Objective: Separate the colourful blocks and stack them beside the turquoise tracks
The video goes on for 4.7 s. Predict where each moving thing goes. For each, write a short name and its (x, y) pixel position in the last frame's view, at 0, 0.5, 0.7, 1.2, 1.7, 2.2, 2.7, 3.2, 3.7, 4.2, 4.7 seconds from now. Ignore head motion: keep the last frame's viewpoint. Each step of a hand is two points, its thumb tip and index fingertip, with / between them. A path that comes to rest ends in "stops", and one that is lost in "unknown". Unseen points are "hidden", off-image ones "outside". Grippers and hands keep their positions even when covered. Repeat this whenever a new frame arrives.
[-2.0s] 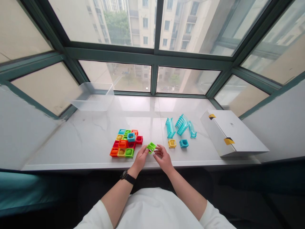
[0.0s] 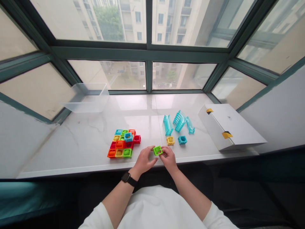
green block: (158, 151) (173, 152) (176, 152) (175, 151) (175, 151) (172, 152) stops
left hand: (156, 158)/(155, 147) (169, 159)/(168, 150) (172, 158)/(171, 151) (170, 156)/(170, 150) (169, 156)/(170, 149) (169, 157)/(169, 148) (170, 157)/(169, 150) (169, 156)/(169, 151) (164, 156)/(165, 147) (132, 152)/(132, 149) (126, 143)/(124, 138)
right hand: (159, 153)/(159, 154) (175, 156)/(174, 155) (179, 156)/(177, 155) (176, 154)/(175, 153) (176, 156)/(176, 153) (181, 151)/(178, 148) (168, 143)/(167, 140) (168, 144)/(166, 140) (170, 144)/(169, 140) (154, 157)/(148, 154) (153, 158)/(148, 156)

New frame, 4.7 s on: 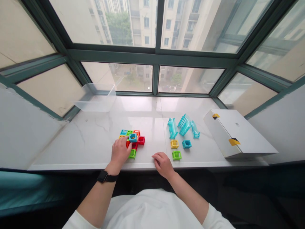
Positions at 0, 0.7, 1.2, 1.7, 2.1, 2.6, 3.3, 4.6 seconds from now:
orange block: (123, 144) (121, 143) (135, 145) (153, 150) (153, 153) (169, 149) (202, 144) (199, 143)
left hand: (131, 143)/(129, 138) (123, 140)/(123, 139) (125, 138)/(132, 139) (149, 145)/(149, 145) (157, 154)/(153, 151) (159, 154)/(160, 149) (157, 154)/(160, 155) (157, 155)/(160, 155)
right hand: (156, 160)/(152, 158) (156, 161)/(151, 159) (156, 159)/(152, 157) (155, 154)/(153, 153) (156, 156)/(156, 154) (173, 153)/(172, 151) (204, 146)/(204, 140) (202, 147)/(202, 140)

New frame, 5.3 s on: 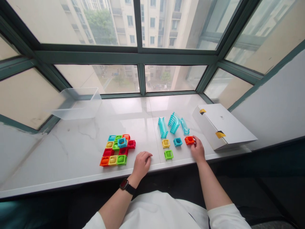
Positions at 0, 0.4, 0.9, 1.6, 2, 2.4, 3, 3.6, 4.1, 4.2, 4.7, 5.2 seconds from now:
blue block: (122, 142) (122, 142) (122, 143) (123, 147) (147, 153) (158, 157) (163, 158) (184, 140) (180, 139) stops
left hand: (148, 157)/(152, 158) (140, 153)/(142, 148) (125, 146)/(120, 140) (123, 149)/(120, 142) (146, 157)/(146, 148) (155, 159)/(156, 156) (157, 156)/(158, 153) (152, 157)/(154, 156) (152, 158)/(154, 157) stops
right hand: (193, 145)/(193, 136) (196, 147)/(199, 141) (160, 148)/(156, 142) (135, 154)/(134, 146) (148, 153)/(150, 148) (159, 157)/(159, 151) (165, 162)/(164, 152) (185, 143)/(185, 136) (182, 143)/(181, 136) stops

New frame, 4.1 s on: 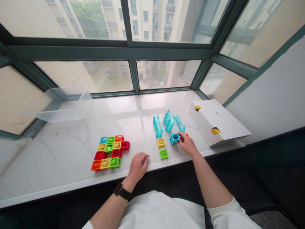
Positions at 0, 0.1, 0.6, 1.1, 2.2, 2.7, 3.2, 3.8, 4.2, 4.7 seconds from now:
yellow block: (105, 163) (105, 163) (105, 163) (105, 163) (105, 163) (105, 163) (107, 164) (107, 162) (107, 165) (116, 157)
orange block: (96, 165) (96, 165) (96, 165) (96, 165) (96, 165) hidden hidden hidden hidden (110, 166)
left hand: (147, 158)/(149, 158) (147, 158)/(150, 158) (147, 158)/(149, 159) (147, 159)/(150, 159) (142, 162)/(147, 158) (110, 165)/(106, 156) (103, 167)/(108, 158) (104, 165)/(105, 155) (102, 169)/(106, 158) (112, 168)/(111, 159)
right hand: (178, 141)/(176, 135) (178, 141)/(176, 135) (178, 141)/(176, 134) (178, 141)/(176, 134) (164, 147)/(161, 142) (141, 167)/(135, 163) (116, 165)/(110, 161) (116, 166)/(111, 161) (110, 169)/(106, 159) (121, 157)/(120, 157)

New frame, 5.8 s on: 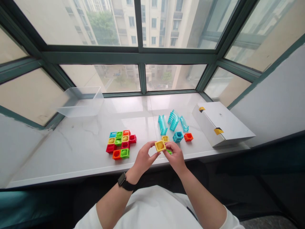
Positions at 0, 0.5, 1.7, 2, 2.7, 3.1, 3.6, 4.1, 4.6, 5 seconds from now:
yellow block: (160, 146) (161, 137) (165, 137) stops
left hand: (159, 152)/(157, 143) (161, 143)/(159, 136) (164, 142)/(164, 135) (164, 142)/(165, 135) (164, 143)/(164, 134) (164, 143)/(164, 135) (159, 147)/(156, 138) (143, 159)/(142, 150) (122, 147)/(122, 141) (129, 143)/(129, 136)
right hand: (163, 149)/(164, 149) (172, 144)/(169, 141) (169, 144)/(168, 138) (169, 144)/(168, 138) (168, 145)/(168, 138) (168, 145)/(168, 138) (172, 147)/(173, 138) (154, 150)/(150, 144) (147, 153)/(143, 147) (136, 146)/(132, 140)

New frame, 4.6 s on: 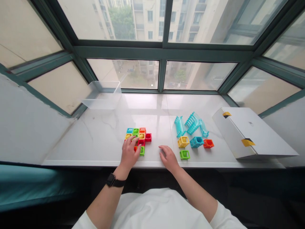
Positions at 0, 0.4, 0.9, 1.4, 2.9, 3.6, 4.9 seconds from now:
red block: (148, 137) (148, 137) (154, 141) (162, 145) (189, 151) (204, 154) (199, 156)
left hand: (139, 144)/(140, 138) (145, 141)/(145, 133) (145, 141)/(145, 134) (158, 151)/(159, 148) (160, 155)/(162, 153) (161, 155)/(163, 156) (162, 156)/(164, 157)
right hand: (162, 153)/(158, 147) (151, 145)/(148, 138) (157, 144)/(156, 143) (165, 146)/(161, 146) (188, 155)/(190, 146) (206, 158)/(204, 149) (203, 161)/(203, 149)

